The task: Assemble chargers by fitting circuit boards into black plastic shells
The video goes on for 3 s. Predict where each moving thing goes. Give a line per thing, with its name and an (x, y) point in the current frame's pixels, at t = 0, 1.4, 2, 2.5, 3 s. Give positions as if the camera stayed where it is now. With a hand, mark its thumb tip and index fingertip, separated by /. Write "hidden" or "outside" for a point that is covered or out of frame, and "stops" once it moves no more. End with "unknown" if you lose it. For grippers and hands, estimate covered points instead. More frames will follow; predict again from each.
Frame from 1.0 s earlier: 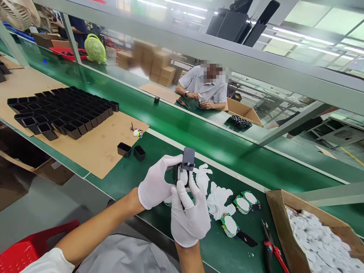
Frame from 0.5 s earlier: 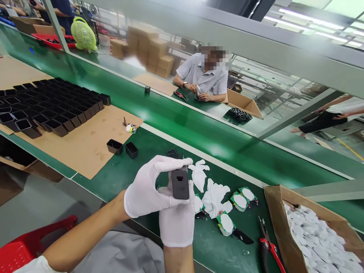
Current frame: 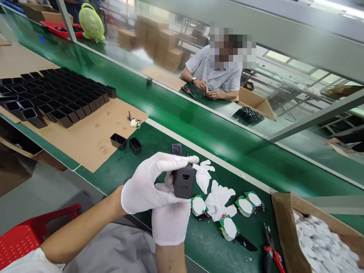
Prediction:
black plastic charger shell: (184, 182) (150, 204) (154, 202) (169, 211) (165, 207)
circuit board with black plug cap: (177, 152) (168, 204) (176, 207) (189, 220) (179, 215)
left hand: (191, 198)/(192, 165) (145, 213)/(164, 190) (159, 217)/(170, 190) (165, 221)/(179, 192) (162, 218)/(177, 190)
right hand: (185, 179)/(172, 175) (170, 201)/(162, 188) (167, 220)/(185, 192) (179, 242)/(205, 207) (169, 233)/(183, 218)

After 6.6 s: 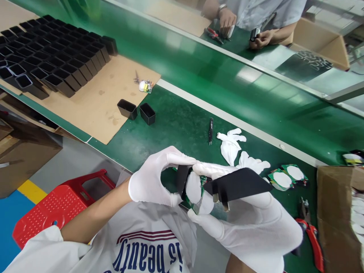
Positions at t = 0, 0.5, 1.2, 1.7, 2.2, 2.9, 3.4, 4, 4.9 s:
black plastic charger shell: (182, 182) (182, 182) (182, 181) (183, 180) (159, 157) (99, 125) (96, 123) (110, 121) hidden
circuit board with black plug cap: (197, 190) (196, 189) (191, 183) (188, 181) (162, 157) (114, 125) (79, 102) (108, 115) hidden
left hand: (184, 197)/(196, 165) (185, 194)/(196, 165) (193, 199)/(189, 167) (194, 183)/(192, 162) (165, 164)/(162, 138) (103, 131)/(68, 99) (98, 128)/(80, 98) (60, 116)/(78, 105) (54, 109)/(74, 105)
right hand: (190, 206)/(205, 192) (188, 204)/(201, 188) (177, 183)/(190, 168) (199, 167)/(190, 160) (172, 155)/(173, 140) (114, 127)/(112, 122) (102, 123)/(89, 121) (109, 124)/(107, 119) unknown

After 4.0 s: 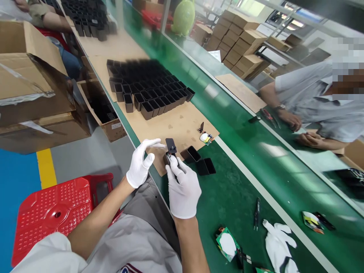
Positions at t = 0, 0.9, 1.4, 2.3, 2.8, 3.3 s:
black plastic charger shell: (172, 163) hidden hidden (159, 157) stops
circuit board with black plug cap: (173, 157) hidden hidden (163, 151) stops
left hand: (154, 154)/(159, 141) (152, 145)/(158, 141) (161, 152)/(163, 145) (160, 160)/(159, 147) (161, 159)/(160, 148) (162, 161)/(162, 148)

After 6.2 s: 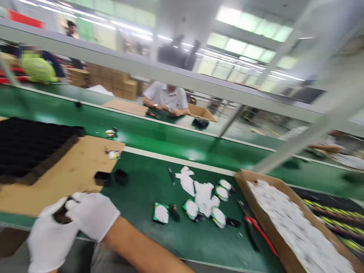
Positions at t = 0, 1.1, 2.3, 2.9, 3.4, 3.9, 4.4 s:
black plastic charger shell: (63, 213) (78, 200) hidden (77, 193) (113, 185) (159, 139) hidden
black plastic charger shell: (102, 178) (102, 178) (102, 178) (102, 178) (102, 178) (102, 178) (108, 171)
left hand: (85, 204)/(84, 198) (71, 200)/(72, 188) (54, 202)/(47, 190) (44, 210)/(40, 192) (120, 185)/(111, 170) (134, 147)/(129, 142) (116, 176)/(109, 162)
right hand: (66, 213)/(73, 213) (79, 193)/(71, 189) unknown

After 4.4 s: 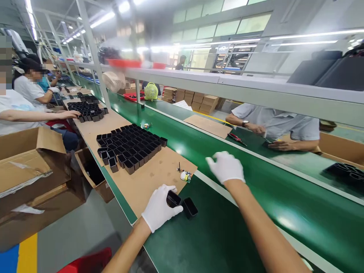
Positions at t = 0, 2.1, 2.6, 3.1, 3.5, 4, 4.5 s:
black plastic charger shell: (173, 200) outside outside outside outside outside outside
circuit board with black plug cap: (185, 175) hidden outside outside outside outside outside
left hand: (179, 209)/(176, 189) outside outside unknown

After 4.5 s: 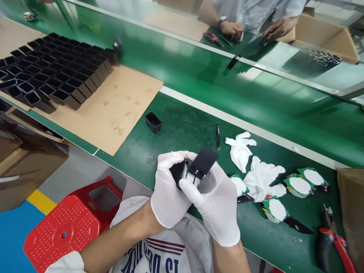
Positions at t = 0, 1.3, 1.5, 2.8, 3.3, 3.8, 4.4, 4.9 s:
black plastic charger shell: (179, 174) (174, 187) (172, 190) (171, 159) (185, 169) (146, 156) (159, 176) (172, 174)
circuit board with black plug cap: (191, 174) (178, 188) (176, 191) (178, 143) (160, 140) (162, 146) (164, 154) (172, 166)
left hand: (194, 172)/(184, 158) (203, 186)/(177, 166) (205, 191)/(177, 168) (172, 159)/(169, 142) (206, 190)/(203, 148) (159, 170)/(148, 130) (159, 175)/(169, 162) (193, 180)/(177, 162)
right hand: (177, 176)/(185, 158) (188, 159)/(193, 176) (191, 164)/(192, 180) (182, 161)/(183, 155) unknown

